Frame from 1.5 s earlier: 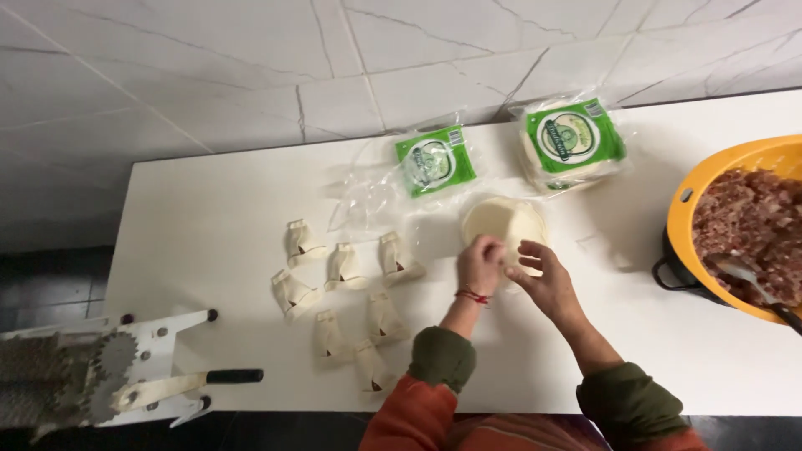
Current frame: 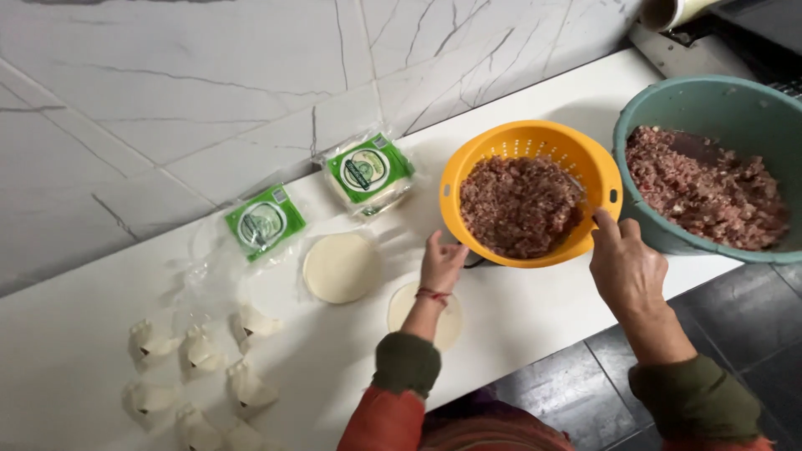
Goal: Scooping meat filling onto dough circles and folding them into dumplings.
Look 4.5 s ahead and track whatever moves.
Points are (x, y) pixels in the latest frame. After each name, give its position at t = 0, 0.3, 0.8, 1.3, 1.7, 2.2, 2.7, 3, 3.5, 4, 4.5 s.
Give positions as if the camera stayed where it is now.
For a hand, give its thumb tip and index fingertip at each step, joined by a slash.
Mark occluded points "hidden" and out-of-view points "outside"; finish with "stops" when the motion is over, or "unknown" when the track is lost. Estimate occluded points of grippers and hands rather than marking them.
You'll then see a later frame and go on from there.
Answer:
metal spoon with black handle: (589, 203) (526, 233) (549, 219) (526, 248) (530, 238) (439, 317) (438, 338) (444, 322) (520, 244) stops
yellow colander of minced meat: (530, 194) (539, 179) (544, 184) (545, 186) (526, 189) (526, 189) (526, 189) (526, 189) (526, 189) (530, 188) (533, 187)
left hand: (468, 250)/(442, 231) (493, 245)/(463, 234) (487, 245)/(460, 234) (493, 237)/(467, 234) (415, 275)/(407, 268) (402, 317)/(399, 310) (406, 302)/(401, 301) (396, 319)/(392, 311) (409, 323)/(394, 319) (474, 249)/(442, 224) (474, 246)/(441, 223)
right hand: (591, 231)/(586, 212) (559, 260)/(546, 234) (574, 241)/(559, 228) (544, 259)/(538, 248) (553, 255)/(547, 243) (456, 339)/(450, 322) (466, 365)/(451, 342) (466, 347)/(456, 328) (533, 265)/(531, 245) (535, 254)/(529, 239) (543, 253)/(527, 237)

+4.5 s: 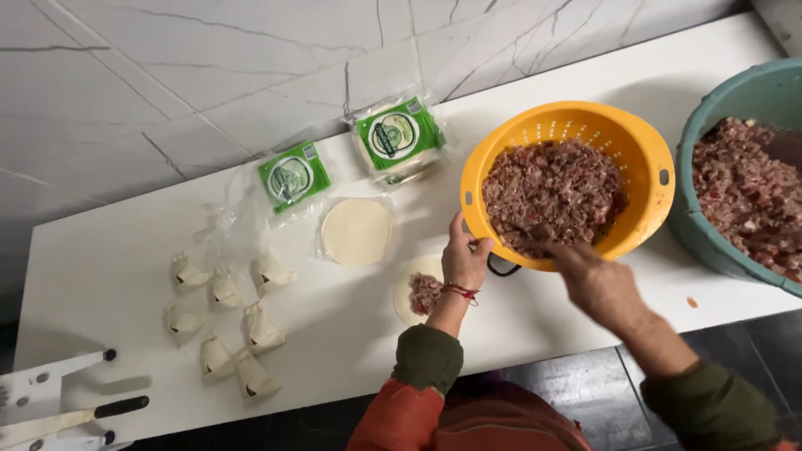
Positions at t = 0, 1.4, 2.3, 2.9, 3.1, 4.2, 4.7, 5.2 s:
metal spoon with black handle: (539, 244) (470, 295) (461, 302) (546, 266) (533, 253) (459, 301) (431, 311) (549, 237)
left hand: (489, 240)/(459, 210) (388, 277)/(381, 269) (397, 294)/(396, 284) (502, 264)/(458, 227) (510, 247)/(472, 228) (383, 293)/(384, 293) (397, 295)/(394, 293) (403, 296)/(398, 290)
right hand: (561, 261)/(548, 241) (484, 320)/(482, 306) (462, 336)/(460, 315) (564, 290)/(563, 273) (558, 280)/(557, 261) (469, 323)/(469, 310) (436, 333)/(434, 315) (546, 264)/(552, 254)

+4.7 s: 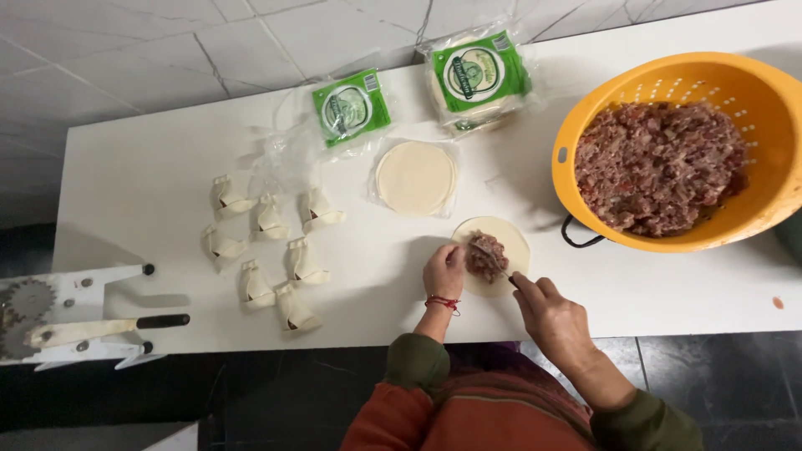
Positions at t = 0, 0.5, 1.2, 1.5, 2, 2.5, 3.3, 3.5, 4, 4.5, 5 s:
metal spoon with black handle: (501, 269) (667, 211) (648, 221) stops
left hand: (465, 249)/(460, 246) (474, 250)/(468, 244) (452, 248)/(442, 239) (458, 249)/(450, 247) (481, 250)/(468, 248) (488, 258)/(490, 249) (471, 224)/(478, 224) (466, 230)/(474, 230) (467, 277)/(463, 248) (465, 274)/(474, 261) (471, 266)/(468, 258)
right hand: (520, 294)/(519, 275) (673, 237)/(683, 226) (518, 261)/(531, 250) (515, 256)/(527, 252) (483, 269)/(489, 257) (488, 222)/(502, 224) (488, 233)/(487, 226) (495, 244)/(484, 231) (475, 300)/(479, 282) (483, 288)/(496, 260) (504, 275)/(508, 271)

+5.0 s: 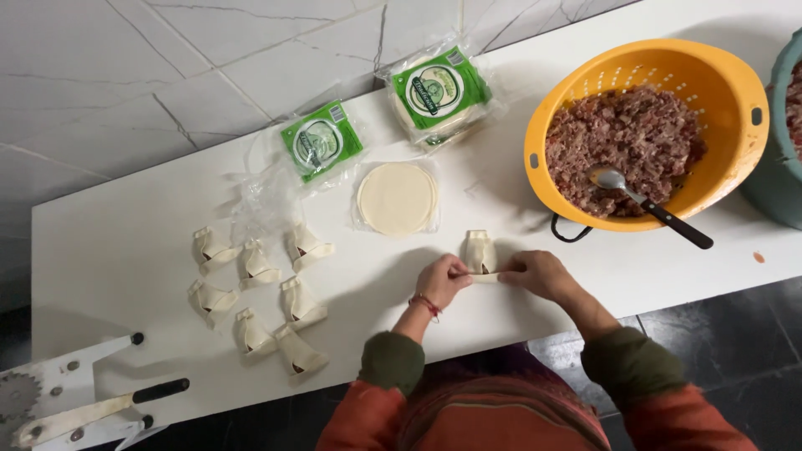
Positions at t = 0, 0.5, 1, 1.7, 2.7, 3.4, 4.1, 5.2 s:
metal spoon with black handle: (647, 204) (647, 204) (647, 204) (647, 204) (647, 204) (647, 204) (647, 204) (716, 168)
yellow colander of minced meat: (647, 135) (647, 135) (647, 135) (647, 135) (647, 135) (647, 135) (647, 135) (664, 127)
dough circle wrapper: (481, 258) (480, 256) (467, 264) (495, 248) (347, 281) stops
dough circle wrapper: (396, 198) (396, 198) (396, 198) (396, 198) (396, 198) (404, 195) (491, 232) (486, 252)
left hand: (470, 275)/(466, 267) (465, 281)/(451, 267) (462, 277)/(449, 267) (504, 248)/(490, 237) (337, 238)/(318, 226) (387, 199)/(390, 200) (278, 171)/(273, 161) (594, 189)/(554, 164)
right hand: (505, 278)/(507, 274) (504, 276)/(513, 266) (468, 293)/(470, 235) (518, 258)/(515, 239) (465, 242)/(460, 237) (388, 205)/(394, 186) (470, 264)/(465, 240) (697, 204)/(693, 167)

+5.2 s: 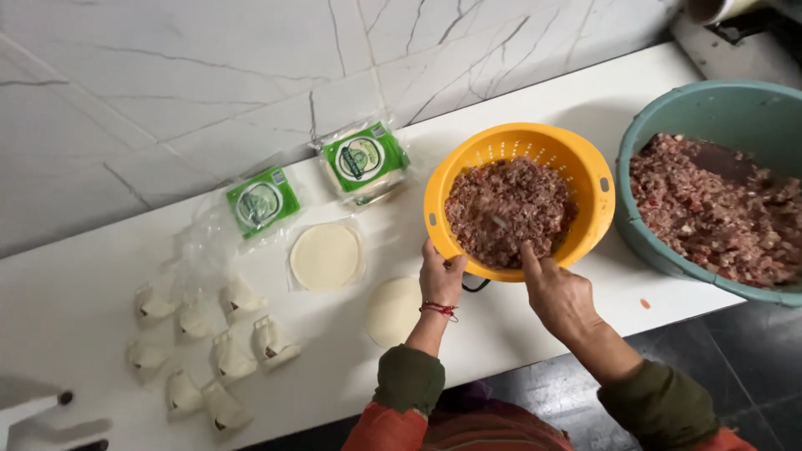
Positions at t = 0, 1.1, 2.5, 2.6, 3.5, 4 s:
metal spoon with black handle: (516, 243) (514, 257) (376, 324) (375, 326) (380, 324) (460, 253)
yellow colander of minced meat: (519, 202) (518, 198) (492, 204) (492, 204) (492, 204) (508, 204)
left hand: (464, 255)/(434, 233) (462, 255)/(432, 232) (371, 318)/(370, 306) (371, 319)/(370, 306) (367, 317)/(369, 304) (441, 257)/(417, 233)
right hand: (538, 268)/(532, 237) (527, 279)/(515, 257) (404, 348)/(402, 328) (404, 355)/(400, 332) (415, 356)/(410, 332) (487, 277)/(484, 255)

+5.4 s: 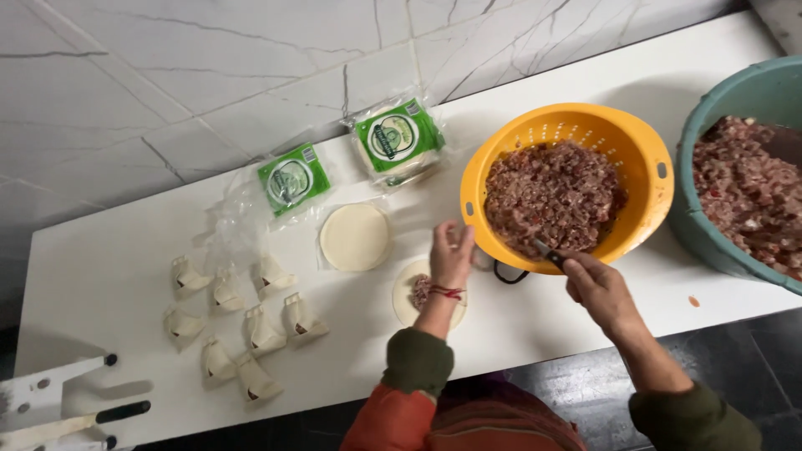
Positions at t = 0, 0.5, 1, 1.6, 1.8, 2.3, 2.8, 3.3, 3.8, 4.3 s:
metal spoon with black handle: (544, 249) (444, 306) (444, 324) (452, 308) (471, 311) (565, 271) (554, 252) (555, 266) stops
left hand: (474, 229)/(460, 225) (412, 312)/(405, 297) (410, 303)/(405, 297) (408, 297)/(408, 291) (415, 305)/(413, 291) (430, 269)/(427, 263) (480, 247)/(480, 241) (397, 300)/(383, 288) (392, 296)/(389, 292) (416, 294)/(402, 290)
right hand: (568, 263)/(557, 256) (461, 331)/(459, 311) (465, 352)/(454, 329) (463, 338)/(459, 320) (483, 332)/(481, 312) (576, 313)/(575, 290) (573, 276)/(569, 260) (449, 313)/(453, 295) (445, 297)/(458, 293) (420, 315)/(425, 303)

